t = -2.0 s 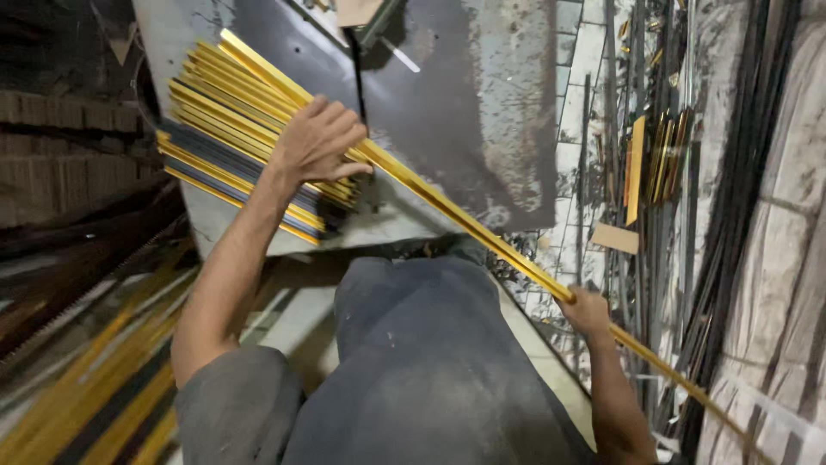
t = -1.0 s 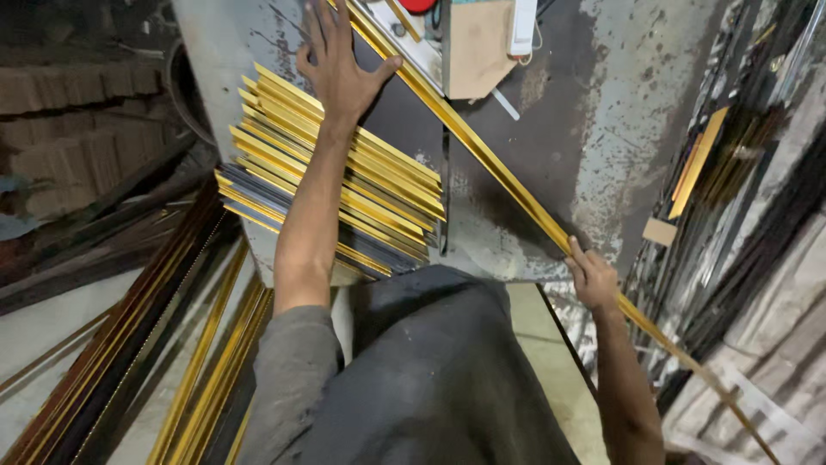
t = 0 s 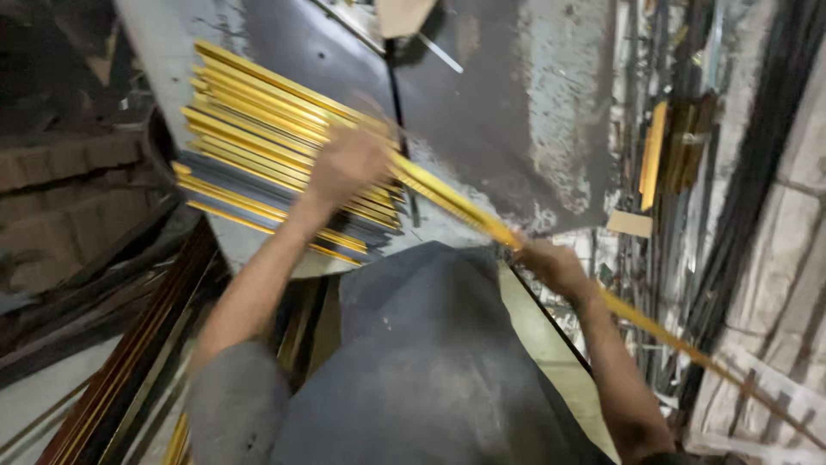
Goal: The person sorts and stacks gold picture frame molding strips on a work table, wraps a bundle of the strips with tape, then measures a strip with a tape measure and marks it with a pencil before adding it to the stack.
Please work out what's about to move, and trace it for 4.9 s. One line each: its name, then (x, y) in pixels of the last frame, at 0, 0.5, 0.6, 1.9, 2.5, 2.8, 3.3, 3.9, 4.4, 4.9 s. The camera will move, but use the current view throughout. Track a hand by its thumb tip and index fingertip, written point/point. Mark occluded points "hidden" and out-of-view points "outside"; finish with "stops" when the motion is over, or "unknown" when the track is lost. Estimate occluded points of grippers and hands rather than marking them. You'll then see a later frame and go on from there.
long gold molding strip: (542, 256) (491, 146) (493, 130) (515, 137) (511, 236) (447, 258) (508, 166) (484, 264) (465, 155) (575, 231)
left hand: (380, 154)/(378, 142) (344, 51)/(294, 15) (341, 45)/(303, 13) (333, 13)/outside (342, 113)/(319, 99) (379, 219)/(371, 184) (333, 48)/(287, 11) (383, 211)/(369, 178) (334, 54)/(270, 9) (302, 84)/(265, 41)
right hand: (522, 259)/(513, 232) (540, 232)/(540, 206) (536, 227)/(534, 202) (547, 206)/(537, 182) (525, 242)/(518, 215) (503, 290)/(496, 267) (530, 232)/(523, 209) (486, 256)/(478, 234) (511, 225)/(510, 200) (579, 234)/(580, 217)

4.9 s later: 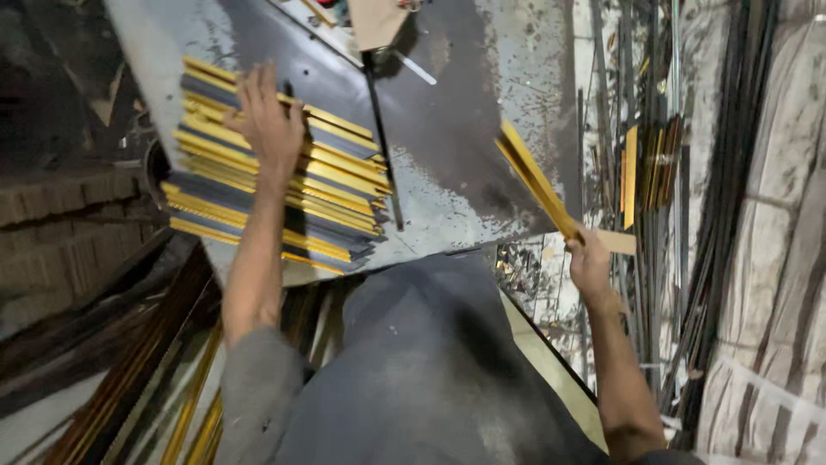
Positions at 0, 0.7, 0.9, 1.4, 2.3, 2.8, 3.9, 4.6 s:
long gold molding strip: (568, 230) (511, 346) (482, 321) outside outside outside stops
bundle of short gold and black molding strips: (281, 168) (281, 168) (281, 168) (281, 168) (281, 168) (281, 168) (334, 215) (332, 237)
left hand: (304, 103)/(271, 63) (348, 262)/(338, 238) (336, 277)/(321, 278) (363, 347)/(349, 336) (285, 354)/(290, 354) (310, 378)/(298, 403) (331, 248)/(339, 249) (356, 276)/(336, 256)
right hand: (573, 240)/(573, 224) (507, 297)/(497, 292) (495, 291)/(483, 283) (367, 434)/(335, 436) (458, 292)/(451, 281) (488, 275)/(478, 264) (319, 234)/(327, 210) (340, 271)/(325, 218)

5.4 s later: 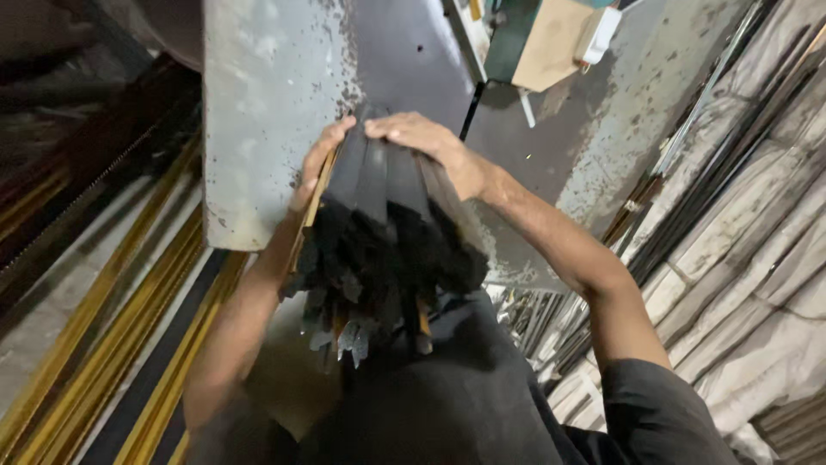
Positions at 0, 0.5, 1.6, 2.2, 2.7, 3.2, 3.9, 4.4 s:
bundle of short gold and black molding strips: (385, 220) (386, 216) (337, 126) (329, 120) (331, 119) (326, 129) stops
left hand: (313, 175)/(341, 132) (353, 173)/(346, 129) (329, 176)/(277, 167) (317, 180)/(268, 170) (298, 186)/(258, 175) (287, 206)/(258, 201) (337, 182)/(390, 124) (365, 168)/(394, 158)
right hand: (403, 193)/(395, 137) (409, 162)/(383, 125) (389, 122)/(419, 70) (380, 126)/(398, 73) (414, 91)/(409, 52) unknown

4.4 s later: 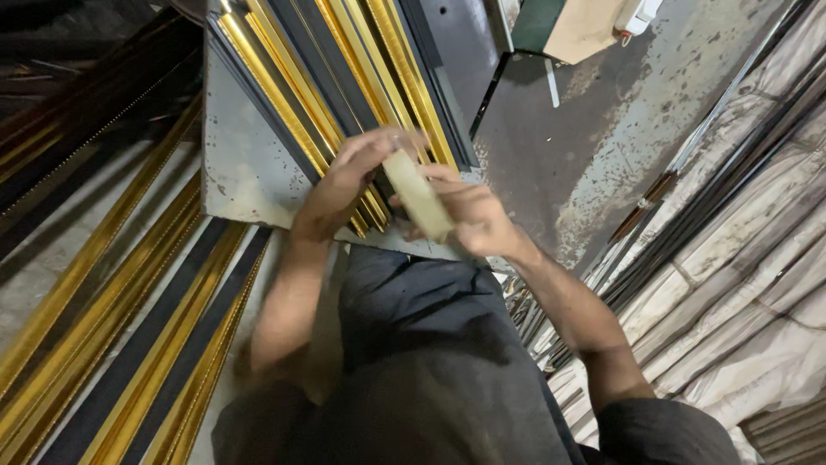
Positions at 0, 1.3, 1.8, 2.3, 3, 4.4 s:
bundle of short gold and black molding strips: (348, 97) (348, 97) (342, 98) (327, 128) (401, 165) (500, 351)
roll of clear tape: (418, 194) (469, 22) (440, 71) (418, 135) (468, 219) (555, 242)
left hand: (387, 143)/(417, 134) (272, 145)/(272, 146) (306, 137)/(294, 131) (324, 151)/(337, 141) (377, 201)/(368, 168) (474, 342)/(488, 317)
right hand: (443, 223)/(430, 218) (444, 44)/(461, 15) (429, 61)/(433, 50) (377, 111)/(371, 120) (445, 182)/(433, 184) (591, 210)/(552, 217)

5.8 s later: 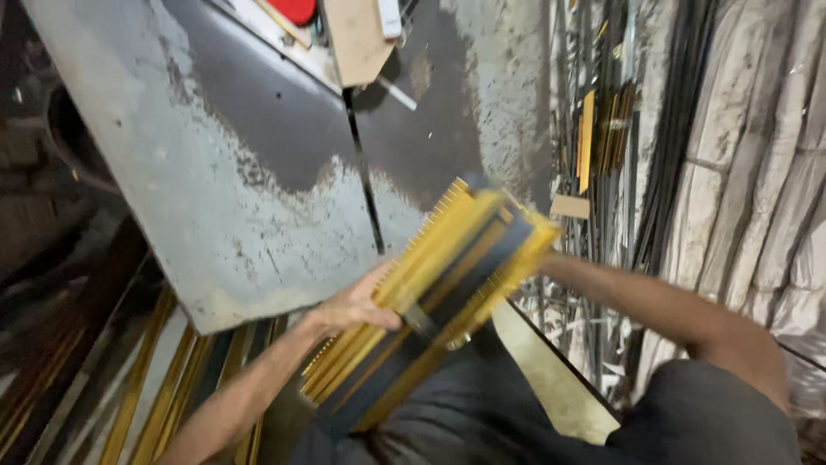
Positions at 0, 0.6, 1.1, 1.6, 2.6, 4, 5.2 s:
bundle of short gold and black molding strips: (426, 310) (391, 284) (327, 214) (328, 206) (319, 206) (311, 222) (611, 199)
roll of clear tape: hidden (463, 260) (386, 256) (438, 330) (320, 171) outside hidden
left hand: (395, 327)/(405, 259) (387, 298)/(374, 247) (345, 204)/(301, 167) (332, 151)/(324, 155) (348, 179)/(290, 127) (318, 232)/(311, 202) (640, 212)/(626, 183)
right hand: (469, 283)/(440, 267) (448, 286)/(444, 250) (368, 227)/(367, 244) (459, 323)/(457, 327) (426, 197)/(460, 155) (485, 292)/(486, 277) (673, 285)/(677, 251)

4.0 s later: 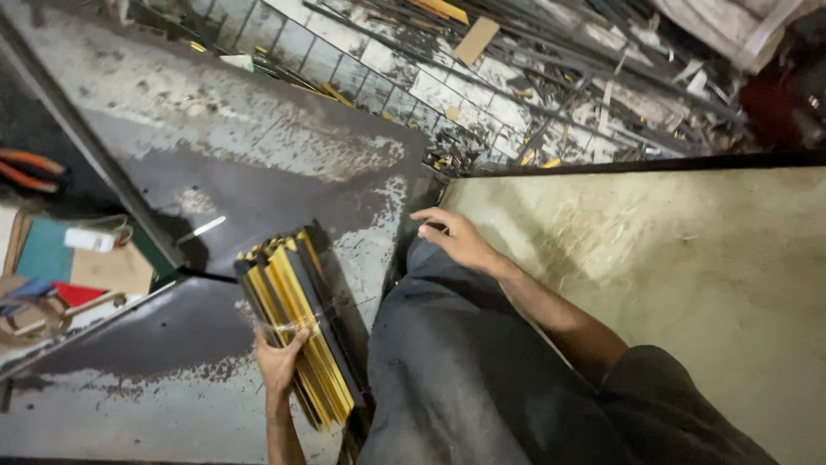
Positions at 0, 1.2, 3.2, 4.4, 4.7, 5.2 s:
bundle of short gold and black molding strips: (299, 329) (463, 1) outside stops
left hand: (304, 333)/(281, 322) (445, 11)/(417, 5) (487, 141)/(479, 157) (451, 134)/(443, 139) (446, 134)/(438, 138) (461, 147)/(453, 153)
right hand: (423, 230)/(415, 218) (530, 24)/outside (548, 13)/(529, 3) outside outside/(531, 4) (530, 1)/(519, 3)

